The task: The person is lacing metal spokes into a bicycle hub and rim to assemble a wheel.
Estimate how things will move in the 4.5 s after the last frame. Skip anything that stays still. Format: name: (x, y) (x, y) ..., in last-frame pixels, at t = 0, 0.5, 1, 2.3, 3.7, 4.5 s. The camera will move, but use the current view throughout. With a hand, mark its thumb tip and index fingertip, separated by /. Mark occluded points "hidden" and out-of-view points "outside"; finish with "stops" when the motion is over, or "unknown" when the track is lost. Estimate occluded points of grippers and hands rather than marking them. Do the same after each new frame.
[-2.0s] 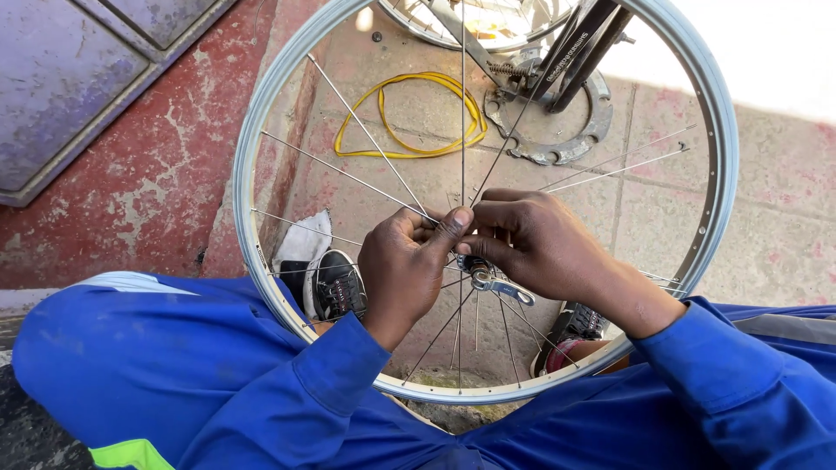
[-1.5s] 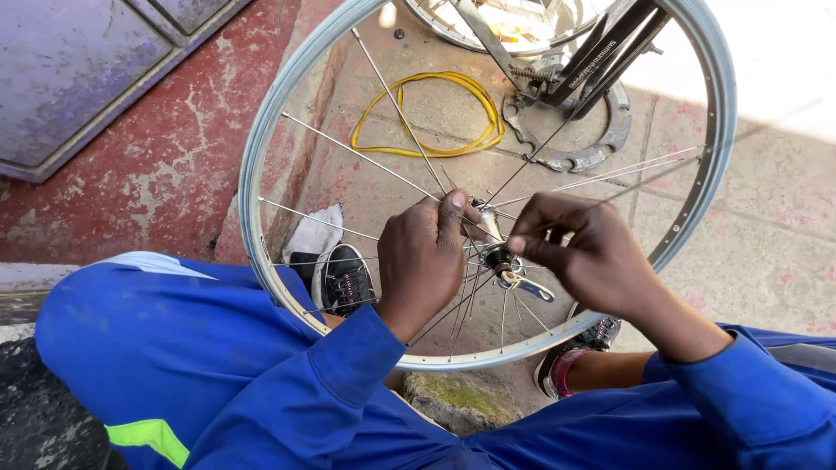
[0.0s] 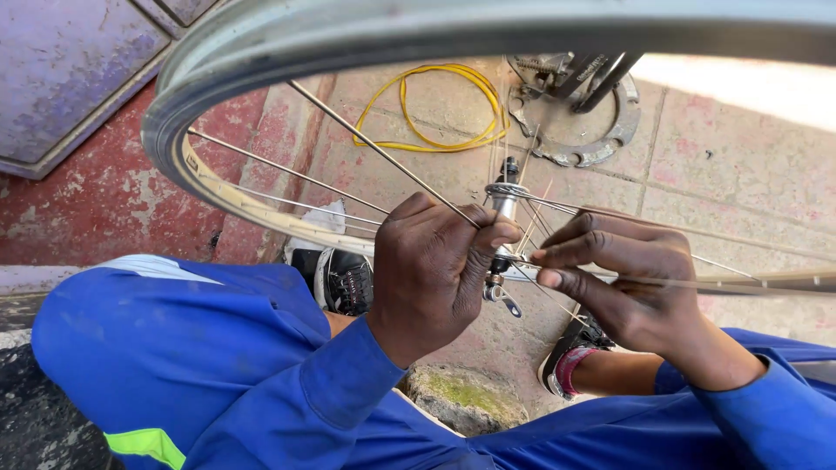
silver bicycle wheel with hub and spokes: (506, 183) (537, 165) (530, 162) (507, 163) (511, 191) (500, 219)
thin metal spoke: (666, 281) (676, 104) (628, 247) (604, 216) (547, 119) (556, 122)
left hand: (508, 230)/(505, 231) (530, 241)/(495, 224) (488, 220)/(449, 198) (497, 212)/(463, 206) (508, 226)/(471, 230) (520, 241)/(477, 234)
right hand: (536, 283)/(541, 274) (533, 237)/(531, 228) (564, 244)/(542, 235) (553, 219)/(576, 219) (548, 210)/(543, 198) (530, 218)/(519, 200)

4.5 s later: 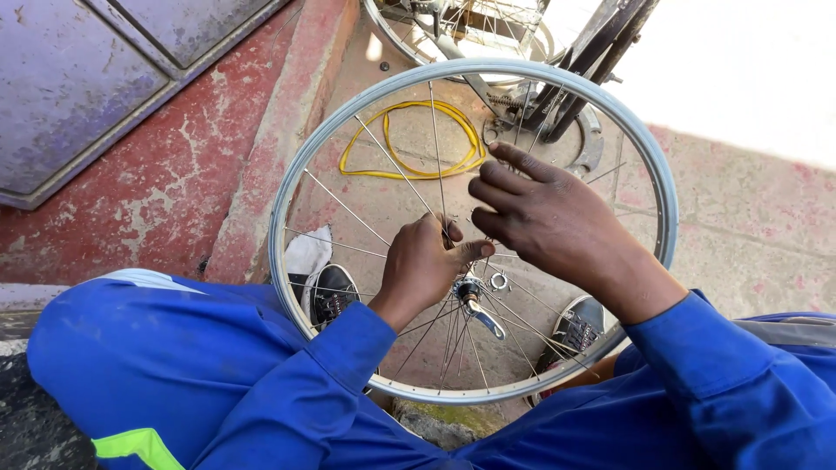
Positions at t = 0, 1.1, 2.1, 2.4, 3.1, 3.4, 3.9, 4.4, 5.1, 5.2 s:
silver bicycle wheel with hub and spokes: (474, 232) (475, 178) (490, 179) (475, 186) (524, 154) (551, 157) (601, 171) (585, 180) (532, 180) (529, 182)
thin metal spoke: (516, 144) (492, 131) (512, 103) (511, 122) (532, 111) (483, 115) (430, 163) (428, 175) (421, 185) (420, 183)
left hand: (492, 251)/(454, 247) (486, 223)/(454, 224) (467, 203)/(442, 212) (454, 195)/(437, 217) (387, 162)/(384, 174) (309, 108)/(338, 110) (318, 111)/(363, 134) (332, 118)/(370, 136) (339, 122)/(366, 140) (341, 124)/(369, 141)
right hand: (499, 228)/(488, 213) (487, 184)/(494, 188) (516, 158)/(525, 179) (504, 190)/(502, 206) (512, 165)/(492, 173) (493, 185)/(483, 197) (503, 193)/(508, 226) (497, 203)/(513, 237) (479, 214)/(492, 244) (479, 210)/(491, 240)

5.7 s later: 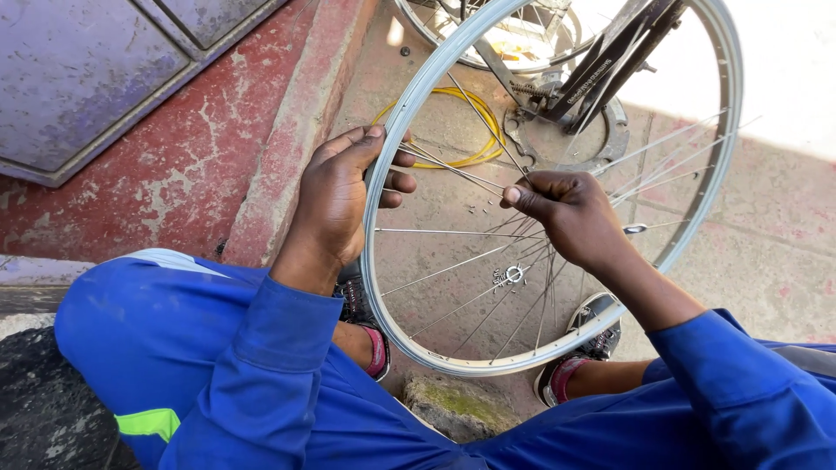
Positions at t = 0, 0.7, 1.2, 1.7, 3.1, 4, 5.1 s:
silver bicycle wheel with hub and spokes: (553, 185) (467, 207) (473, 212) (477, 214) (468, 194) (471, 140) (465, 193)
left hand: (378, 128)/(402, 133) (447, 172)/(496, 155) (455, 172)/(505, 174) (453, 175)/(498, 182) (476, 236)/(502, 207) (464, 210)/(492, 183) (487, 236)/(506, 206)
right hand: (506, 193)/(519, 219) (485, 223)/(474, 207) (485, 225)/(477, 209) (485, 243)/(481, 231) (543, 250)/(546, 251) (519, 231)/(521, 231) (622, 124)/(617, 121)

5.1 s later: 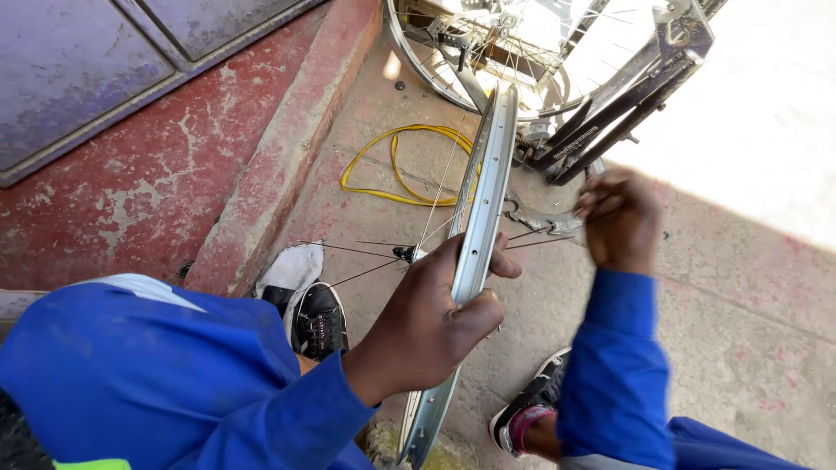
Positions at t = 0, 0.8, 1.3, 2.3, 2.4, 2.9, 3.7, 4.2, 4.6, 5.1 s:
silver bicycle wheel with hub and spokes: (464, 261) (463, 289) (475, 288) (486, 294) stops
small metal spoke nipple: (579, 213) (533, 278) (536, 282) (524, 303) (525, 303) (524, 302) (518, 302) (521, 300) (522, 299) (523, 290)
left hand: (485, 310)/(506, 279) (497, 329)/(508, 291) (511, 347)/(526, 304) (530, 361)/(532, 321) (532, 362)/(534, 323) (532, 362)/(532, 316) (494, 311)/(529, 303) (514, 310)/(524, 298) (513, 309)/(524, 294) (515, 309)/(529, 299)
right hand: (610, 186)/(606, 183) (555, 290)/(537, 274) (562, 284)/(543, 274) (534, 330)/(528, 328) (534, 329)/(530, 329) (530, 323)/(528, 323) (518, 321)/(524, 321) (524, 318)/(534, 323) (522, 310)/(542, 316) (531, 304)/(545, 301)

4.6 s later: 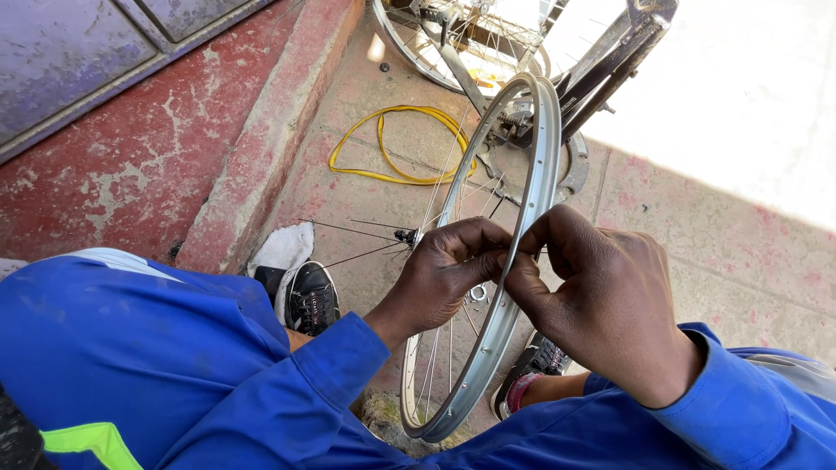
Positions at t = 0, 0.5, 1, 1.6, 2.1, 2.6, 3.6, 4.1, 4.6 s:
small metal spoke nipple: (517, 249) (518, 242) (518, 241) (517, 241) (518, 240) (513, 249) (509, 238) (506, 241) (490, 216)
left hand: (508, 264)/(519, 250) (510, 265)/(523, 255) (510, 261)/(522, 251) (508, 257)/(522, 255) (511, 257)/(523, 251) (503, 257)/(515, 243) (498, 247)/(512, 239) (497, 264)/(497, 237) (488, 242)/(486, 207)
right hand: (518, 261)/(537, 264) (526, 255)/(539, 251) (525, 257)/(538, 252) (524, 256)/(538, 253) (524, 256)/(538, 253) (520, 286)/(516, 259) (503, 291)/(522, 236) (499, 293)/(526, 212) (501, 274)/(517, 174)

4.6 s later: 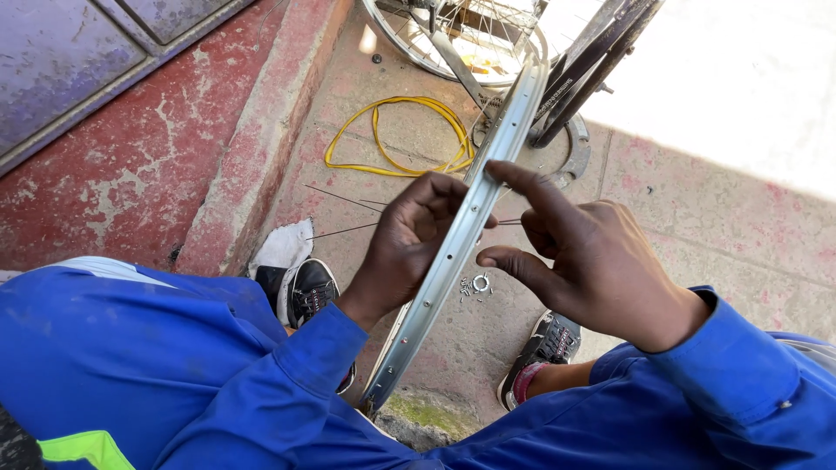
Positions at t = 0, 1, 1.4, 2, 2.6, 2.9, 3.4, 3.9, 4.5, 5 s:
silver bicycle wheel with hub and spokes: (457, 235) (448, 224) (448, 224) (445, 228) (443, 227) (444, 223) (452, 235) (461, 241) (473, 242) (472, 246)
small metal spoke nipple: (474, 209) (457, 200) (455, 200) (454, 202) (452, 203) (454, 198) (465, 208) (481, 231) (498, 223) (489, 251)
left hand: (473, 235)/(470, 200) (456, 218)/(466, 199) (455, 216)/(463, 195) (454, 216)/(464, 199) (452, 216)/(467, 203) (457, 215)/(454, 194) (464, 211)/(474, 208) (476, 231)/(482, 213) (455, 216)/(464, 210) (482, 235)/(483, 233)
right hand: (486, 266)/(497, 165) (484, 234)/(504, 135) (480, 239)/(499, 135) (482, 241)/(497, 138) (485, 246)/(493, 142) (511, 226)/(529, 132) (488, 219)/(489, 229) (478, 226)/(503, 246) (477, 235)/(493, 236) (479, 239)/(503, 271)

